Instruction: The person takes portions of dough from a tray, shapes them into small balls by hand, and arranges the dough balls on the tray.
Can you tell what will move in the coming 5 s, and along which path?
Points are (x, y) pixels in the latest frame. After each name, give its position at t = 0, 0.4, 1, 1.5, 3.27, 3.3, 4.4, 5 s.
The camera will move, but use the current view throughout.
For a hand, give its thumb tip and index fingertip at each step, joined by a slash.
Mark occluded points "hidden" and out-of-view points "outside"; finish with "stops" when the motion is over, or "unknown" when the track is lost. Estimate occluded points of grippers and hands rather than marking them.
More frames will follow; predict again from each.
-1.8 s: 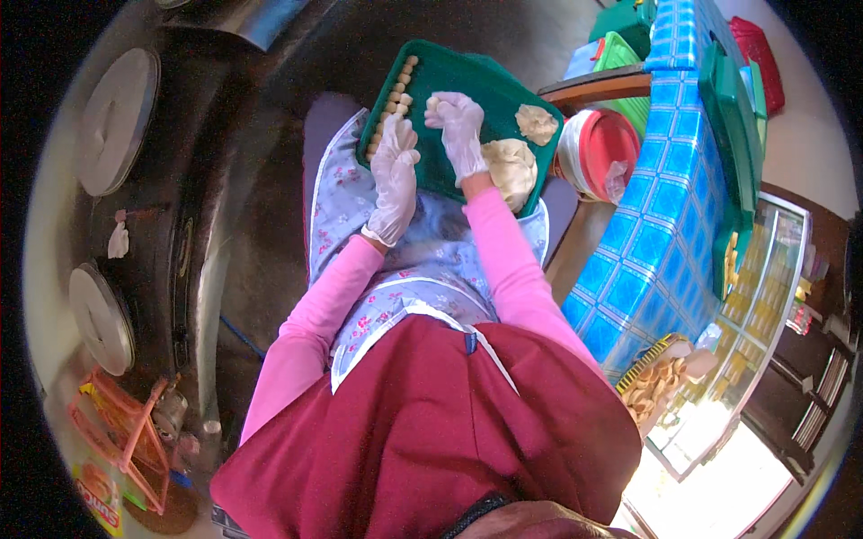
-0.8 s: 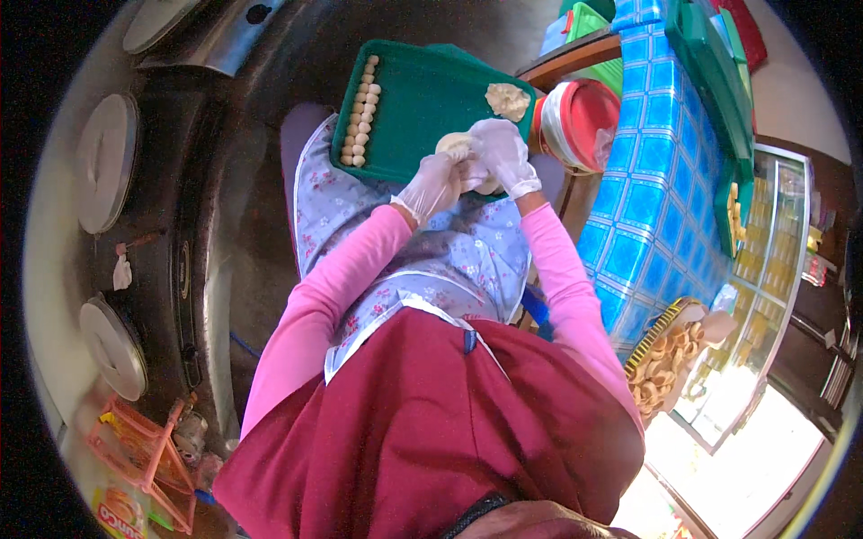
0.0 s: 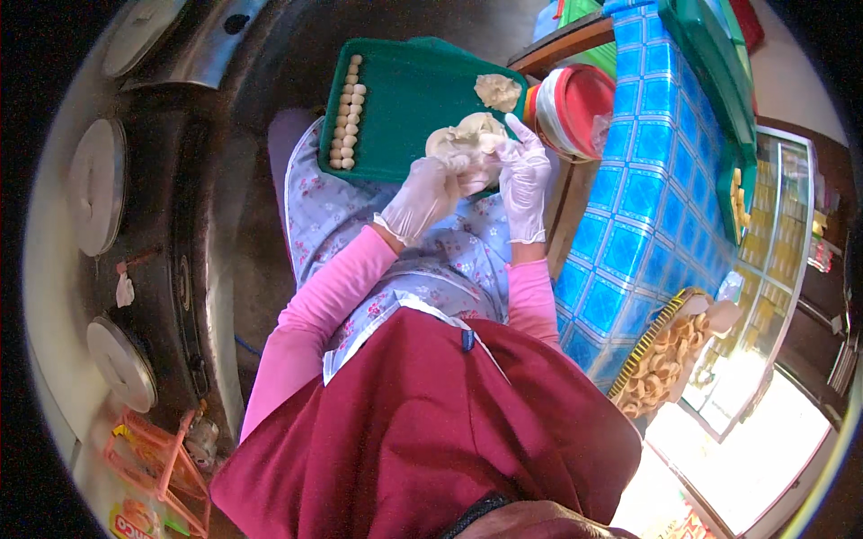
small dough ball: hidden (445, 134) (432, 124) (445, 136) (434, 141) (436, 140) (438, 148) (433, 147)
left hand: (467, 153)/(477, 144) (438, 131)/(439, 121) (423, 121)/(427, 109) (443, 131)/(447, 124) (431, 138)/(432, 130) (432, 138)/(434, 129) stops
right hand: (508, 135)/(505, 122) (480, 123)/(474, 110) (497, 85)/(499, 87) (452, 133)/(449, 127) (498, 142)/(497, 138) (508, 144)/(505, 138) (447, 141)/(448, 135) (438, 141)/(434, 133)

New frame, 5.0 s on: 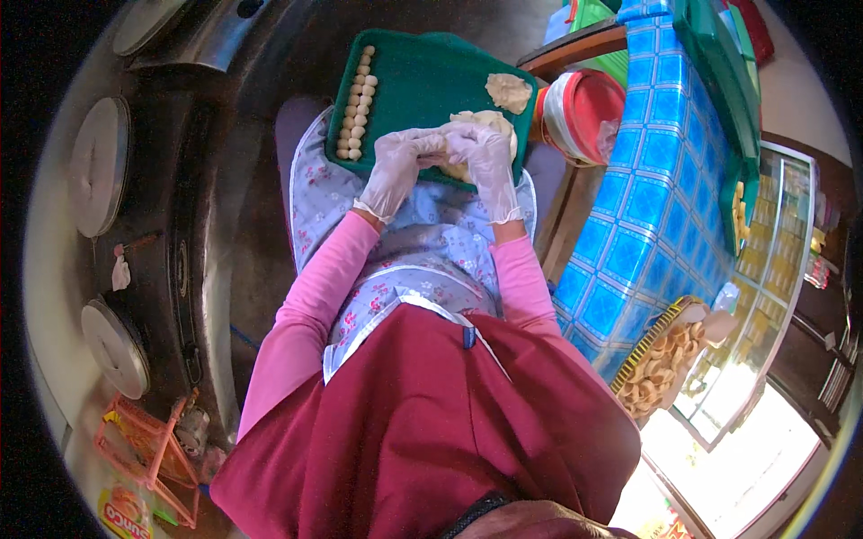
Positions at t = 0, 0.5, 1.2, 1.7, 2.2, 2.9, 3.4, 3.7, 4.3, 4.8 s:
small dough ball: (444, 143) (385, 102) (373, 73) stops
small dough ball: hidden hidden hidden hidden (472, 147) (436, 118) (451, 127) (434, 127) (430, 127) (437, 127)
large lump of dough: (483, 137) (483, 137) (464, 156) (473, 157) stops
left hand: (438, 138)/(447, 131) (400, 127)/(386, 102) (421, 132)/(436, 148) (471, 137)/(481, 134) (463, 134)/(472, 123) (429, 111)/(427, 101) (451, 124)/(453, 118) (435, 126)/(433, 119) (417, 118)/(421, 114) (432, 118)/(432, 114)
right hand: (448, 137)/(445, 129) (394, 87)/(391, 83) (461, 128)/(458, 125) (478, 153)/(483, 159) (489, 148)/(483, 138) (496, 81)/(503, 84) (461, 130)/(461, 118) (463, 117)/(458, 112) (460, 104)/(454, 100) (469, 100)/(467, 99)

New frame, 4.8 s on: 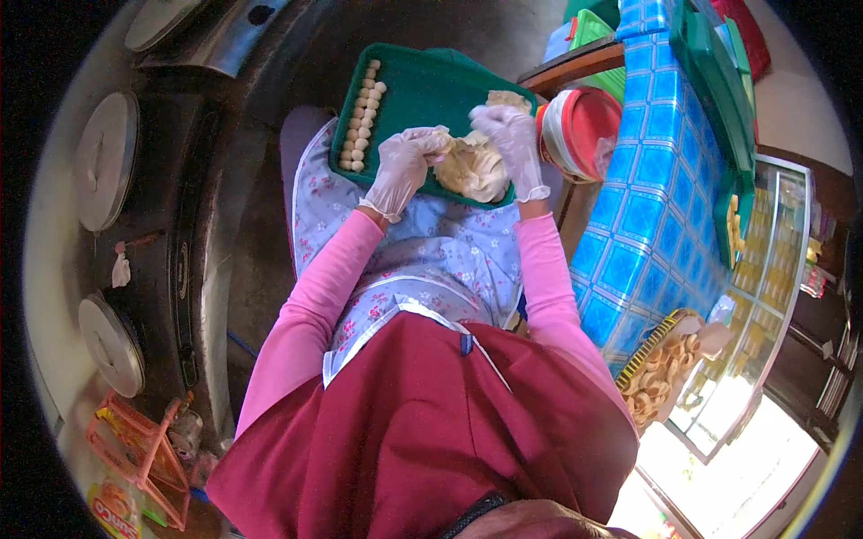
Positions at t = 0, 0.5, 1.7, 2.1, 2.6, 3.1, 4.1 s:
small dough ball: (444, 141) (450, 139) (446, 151) (435, 139) (402, 87) (388, 75) (388, 75)
left hand: (439, 132)/(439, 128) (440, 135)/(445, 127) (440, 147)/(447, 141) (423, 153)/(410, 115) (393, 138)/(379, 114) (406, 142)/(403, 126) (474, 151)/(482, 148)
right hand: (476, 116)/(473, 115) (466, 137)/(461, 130) (445, 149)/(445, 145) (450, 132)/(445, 130) (409, 76)/(409, 71) (415, 59)/(410, 57) (496, 169)/(493, 170)

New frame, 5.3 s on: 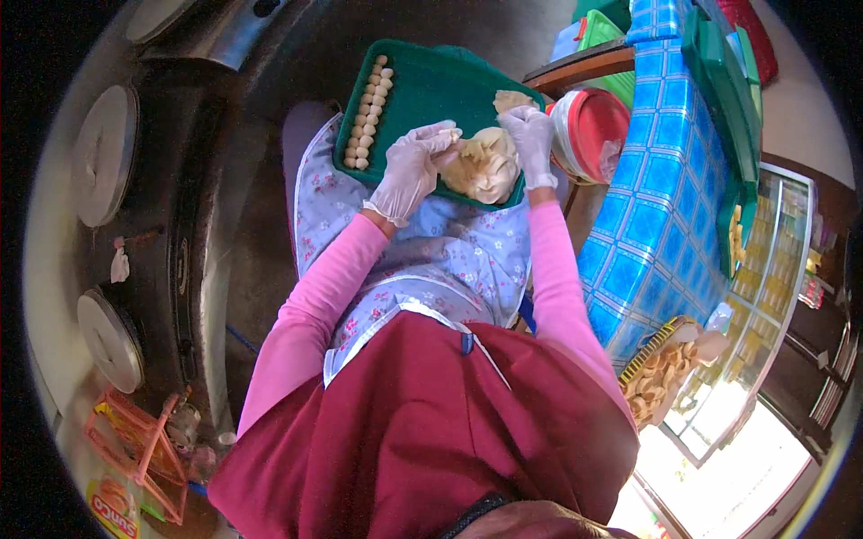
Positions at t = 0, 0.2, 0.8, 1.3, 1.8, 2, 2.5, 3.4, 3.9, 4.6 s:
small dough ball: (452, 136) (458, 143) (449, 148) (465, 156) (454, 155) (453, 156) (445, 157) (432, 148) (448, 158) (444, 157)
left hand: (447, 130)/(450, 122) (450, 132)/(454, 126) (445, 140)/(446, 134) (457, 147)/(460, 136) (453, 153)/(456, 136) (449, 144)/(450, 128) (448, 152)/(437, 130) (424, 142)/(430, 131) (442, 153)/(447, 142) (440, 148)/(438, 131)
right hand: (504, 114)/(504, 114) (471, 137)/(466, 138) (473, 177)/(481, 179) (488, 152)/(480, 146) (466, 152)/(462, 150) (468, 155)/(464, 152) (463, 148)/(461, 142) (452, 178)/(451, 174) (462, 150)/(457, 147) (452, 151)/(449, 148)

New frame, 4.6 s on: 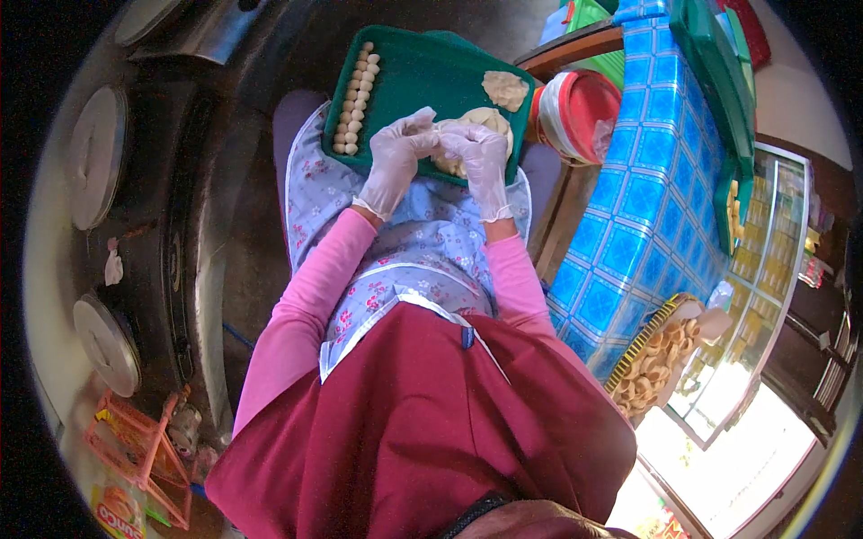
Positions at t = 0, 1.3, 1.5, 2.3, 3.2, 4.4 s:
small dough ball: (438, 139) (375, 54) stops
small dough ball: hidden hidden hidden hidden (523, 152) (452, 124)
left hand: (434, 130)/(431, 114) (381, 138)/(370, 111) (372, 141)/(364, 117) (423, 142)/(425, 132) (486, 126)/(494, 122) (440, 116)/(443, 111)
right hand: (447, 131)/(443, 130) (384, 49)/(384, 46) (380, 53)/(382, 46) (504, 107)/(495, 94) (536, 158)/(530, 151) (467, 119)/(464, 121)

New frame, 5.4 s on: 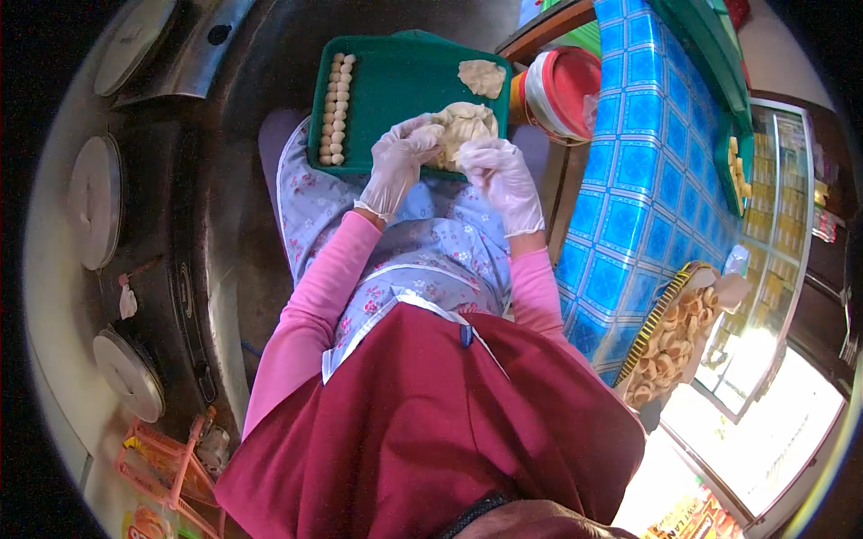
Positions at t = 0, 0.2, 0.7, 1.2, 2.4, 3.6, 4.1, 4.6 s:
small dough ball: (437, 132) (445, 138) (433, 140) (434, 149) (416, 130) (357, 152) (353, 155) (349, 158)
left hand: (429, 126)/(430, 120) (435, 129)/(437, 121) (438, 134)/(438, 114) (429, 138)/(431, 136) (414, 137)/(409, 113) (272, 132)/(274, 120) (330, 132)/(337, 123) (433, 145)/(445, 147)
right hand: (469, 156)/(463, 149) (464, 136)/(459, 129) (446, 132)/(442, 133) (442, 147)/(442, 143) (422, 117)/(415, 112) (360, 150)/(353, 145) (408, 125)/(408, 119) (459, 126)/(454, 122)

